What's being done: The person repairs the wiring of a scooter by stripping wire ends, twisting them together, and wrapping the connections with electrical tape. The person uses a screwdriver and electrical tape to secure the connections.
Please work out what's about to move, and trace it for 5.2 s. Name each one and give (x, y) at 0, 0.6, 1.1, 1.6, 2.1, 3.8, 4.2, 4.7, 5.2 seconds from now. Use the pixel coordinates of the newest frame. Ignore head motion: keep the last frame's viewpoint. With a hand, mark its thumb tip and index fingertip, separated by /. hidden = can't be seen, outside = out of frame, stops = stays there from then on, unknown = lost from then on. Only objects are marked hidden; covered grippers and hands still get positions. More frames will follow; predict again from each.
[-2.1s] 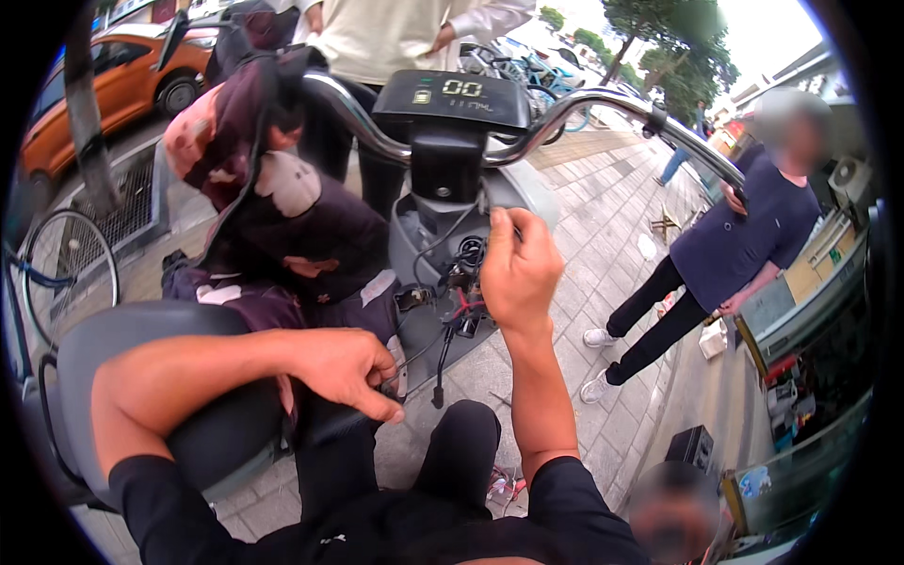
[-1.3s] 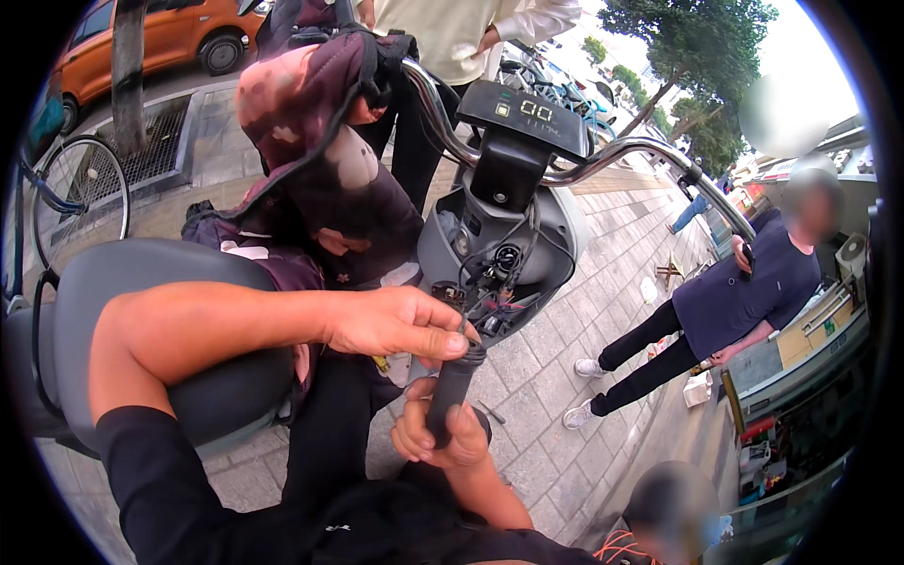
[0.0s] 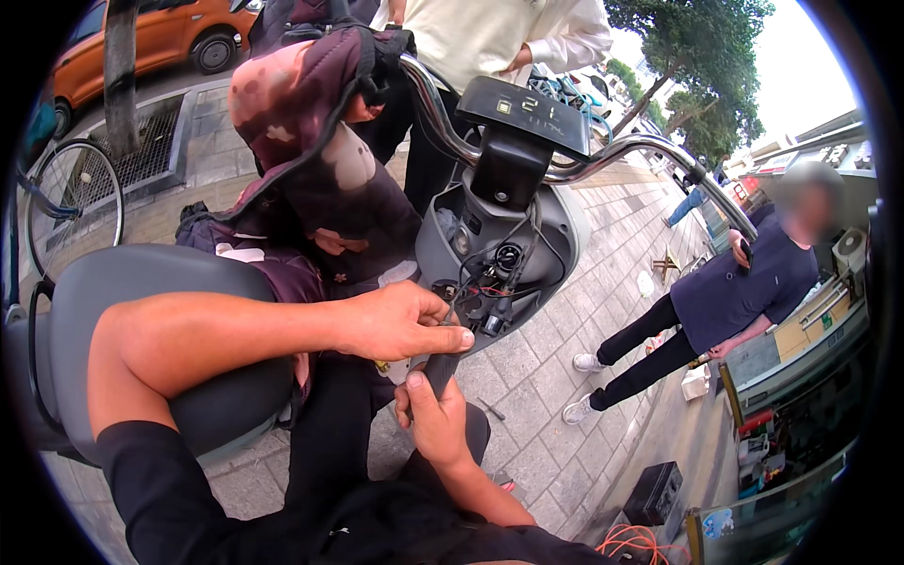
black throttle grip: (439, 370) (439, 369) (439, 370) (438, 369) (438, 369) (386, 365) (377, 365) (390, 367) (390, 367)
black cable with red and blue wires: (459, 299) (461, 299) (460, 299) (459, 299) (461, 295) (458, 322) (458, 322) (452, 334) (454, 323)
left hand: (469, 341)/(438, 349) (467, 344)/(440, 347) (469, 343)/(431, 349) (469, 344)/(426, 351) (468, 343)/(429, 351) (341, 344)/(348, 326) (391, 336)/(396, 312) (438, 337)/(436, 342) (443, 327)/(440, 334)
right hand: (415, 376)/(411, 379) (414, 374)/(410, 378) (413, 374)/(409, 378) (413, 375)/(408, 380) (410, 377)/(410, 379) (378, 376)/(392, 361) (367, 381)/(379, 362) (447, 393)/(448, 398) (473, 355)/(472, 348)

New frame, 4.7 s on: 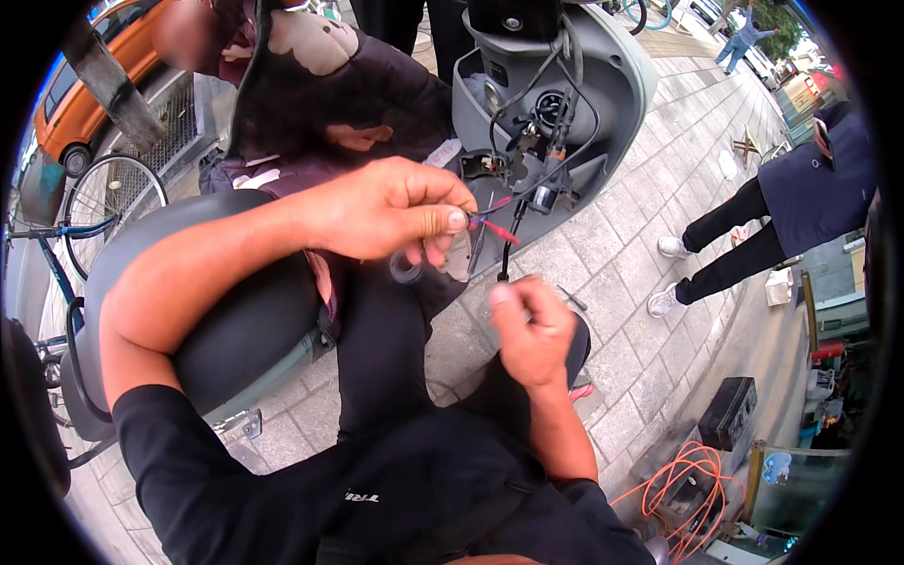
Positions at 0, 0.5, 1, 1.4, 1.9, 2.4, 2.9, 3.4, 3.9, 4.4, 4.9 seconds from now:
black cable with red and blue wires: (487, 215) (489, 200) (454, 190) (404, 132) (397, 138) (449, 192) (492, 208) (499, 217) (500, 199) (497, 207) (497, 222)
left hand: (463, 220)/(467, 227) (466, 207)/(469, 216) (431, 201)/(432, 203) (389, 152)/(389, 150) (386, 164)/(388, 163) (418, 182)/(429, 186) (455, 216)/(466, 219) (465, 228)/(475, 231) (467, 220)/(479, 221) (463, 221)/(471, 224) (463, 232)/(474, 232)
right hand: (492, 292)/(497, 297) (514, 241)/(513, 232) (457, 218)/(436, 227) (470, 315)/(443, 330) (593, 415)/(581, 419) (603, 389)/(598, 390) (601, 255)/(593, 245) (579, 87)/(586, 100) (579, 81)/(578, 94) (576, 76)/(571, 94) (583, 85)/(582, 95)

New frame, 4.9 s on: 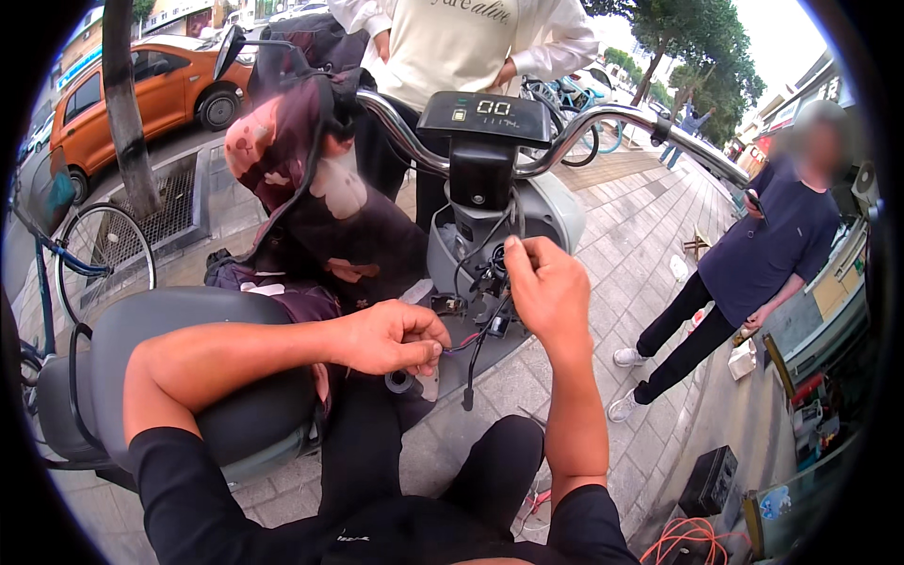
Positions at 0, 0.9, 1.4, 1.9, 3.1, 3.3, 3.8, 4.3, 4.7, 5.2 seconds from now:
black cable with red and blue wires: (462, 343) (455, 345) (456, 345) (460, 340) (451, 344) (454, 337) (457, 300) (434, 295) (460, 303) (461, 302)
left hand: (437, 349)/(445, 351) (431, 354)/(437, 353) (429, 355)/(434, 355) (436, 348)/(440, 349) (427, 352)/(430, 353) (430, 346)/(433, 348) (433, 304)/(441, 294) (432, 301)/(442, 286) (440, 310)/(449, 301) (438, 308)/(445, 303)
right hand: (523, 240)/(523, 246) (459, 418)/(449, 401) (484, 397)/(472, 381) (485, 362)/(479, 339) (616, 210)/(581, 201) (552, 239)/(545, 225) (508, 269)/(514, 267) (422, 252)/(423, 260) (724, 432)/(690, 429) (506, 325)/(510, 328)

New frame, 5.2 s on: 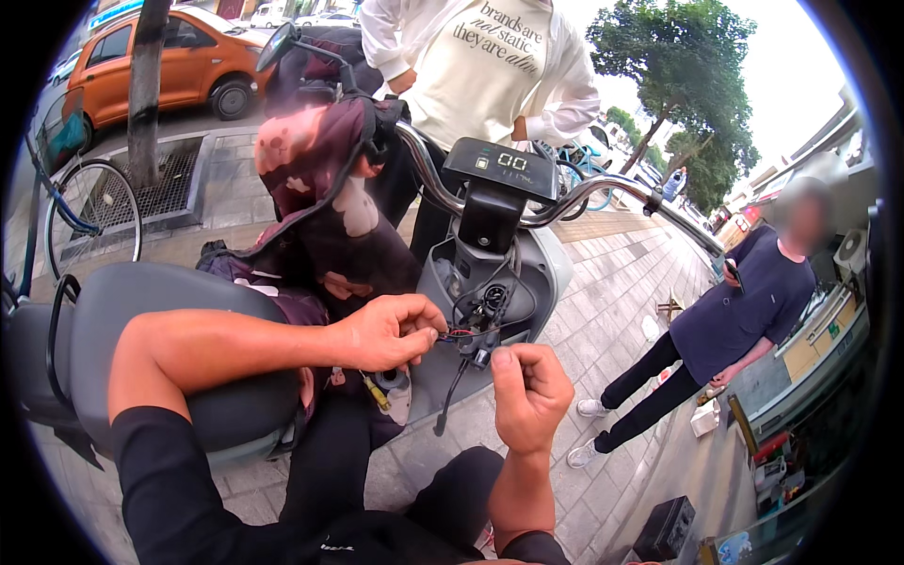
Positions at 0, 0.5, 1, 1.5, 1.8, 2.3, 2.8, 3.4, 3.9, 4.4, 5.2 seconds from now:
black cable with red and blue wires: (458, 333) (462, 320) (467, 323) (471, 326) (458, 331) (456, 337) (437, 384) (448, 351) (447, 356) (442, 360) (451, 345)
left hand: (436, 336)/(442, 332) (436, 320)/(444, 301) (434, 327)/(440, 314) (435, 325)/(446, 317) (435, 328)/(447, 315) (437, 341)/(445, 334) (427, 387)/(427, 395) (424, 378)/(417, 380) (432, 361)/(430, 354) (429, 376)/(432, 363) (438, 356)/(429, 352)
right hand: (501, 357)/(504, 360) (491, 333)/(527, 303) (410, 222)/(420, 206) (509, 350)/(511, 333) (488, 353)/(472, 353) (463, 345)/(454, 344) (460, 368)/(441, 357) (464, 350)/(452, 353) (467, 344)/(458, 346) (472, 345)/(458, 347) (476, 550)/(484, 551)

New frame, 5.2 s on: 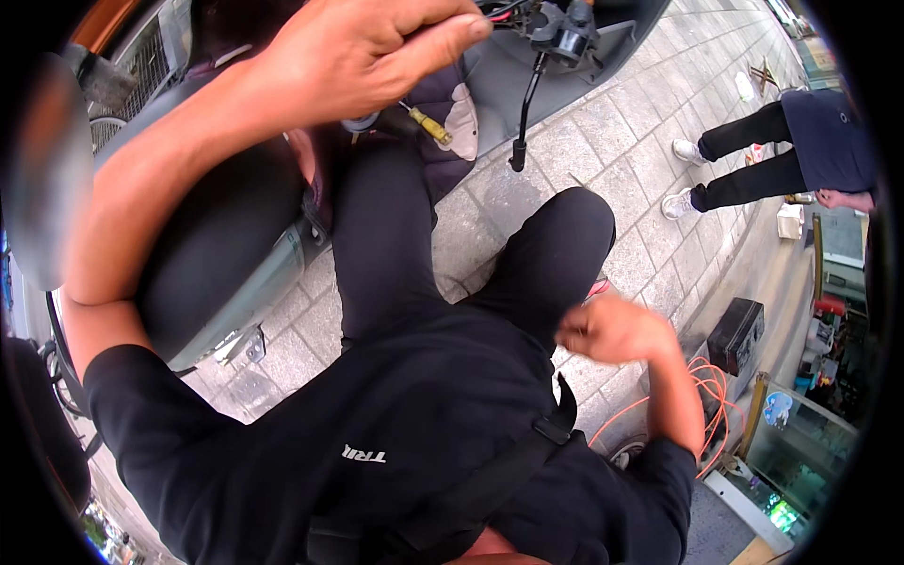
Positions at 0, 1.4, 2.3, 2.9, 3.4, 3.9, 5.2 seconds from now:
black throttle grip: (381, 123) (381, 123) (381, 123) (381, 123) (381, 123) (381, 123) (573, 226)
black cable with red and blue wires: (503, 13) outside (434, 0) (427, 20) (432, 30) (435, 62) (673, 49)
red multimeter with leads: (597, 288) (581, 286) (577, 286) (569, 289) (549, 295) (554, 294) hidden
left hand: (480, 34)/(464, 33) outside/(388, 7) (418, 29)/(427, 51) (418, 41)/(416, 74) (419, 55)/(434, 80) (431, 78)/(442, 99) (701, 84)/(705, 89)
right hand: (564, 344)/(573, 341) (584, 280)/(581, 294) (573, 300)/(577, 294) (554, 303)/(553, 303) (542, 299)/(543, 301) (536, 296)/(536, 302) (780, 220)/(769, 189)

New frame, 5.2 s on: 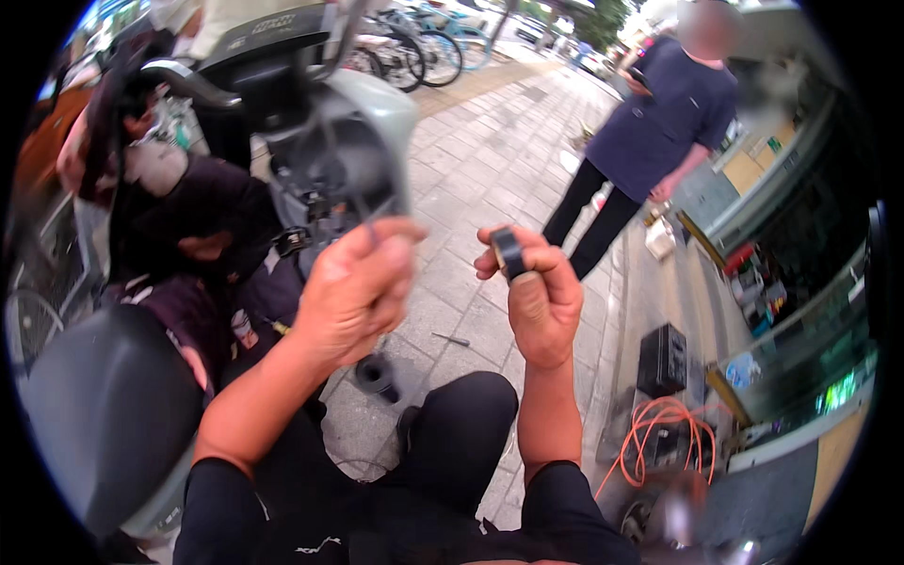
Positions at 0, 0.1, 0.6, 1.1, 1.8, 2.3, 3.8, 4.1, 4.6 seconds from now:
black throttle grip: (376, 379) (393, 350) (346, 305) (348, 304) (351, 302) (348, 301) stops
black cable with red and blue wires: (370, 229) (367, 211) (339, 201) (336, 203) (330, 197) (331, 201) (327, 206) (326, 201) (334, 209)
roll of black electrical tape: (507, 253) (484, 226) (392, 199) (381, 206) (363, 222) (361, 227) (361, 231) (357, 222) (360, 233)
left hand: (391, 242)/(413, 236) (393, 218)/(414, 192) (361, 195)/(383, 171) (356, 185)/(383, 182) (359, 193)/(386, 208) (363, 197)/(383, 215) (355, 200)/(370, 211) (351, 195)/(368, 209) (362, 206)/(376, 216)
right hand: (522, 280)/(502, 266) (521, 253)/(476, 239) (433, 208)/(389, 218) (399, 225)/(381, 218) (397, 228)/(395, 210) (393, 231)/(390, 216) (393, 233)/(393, 218) (392, 237)/(390, 217) (389, 241)/(388, 230)

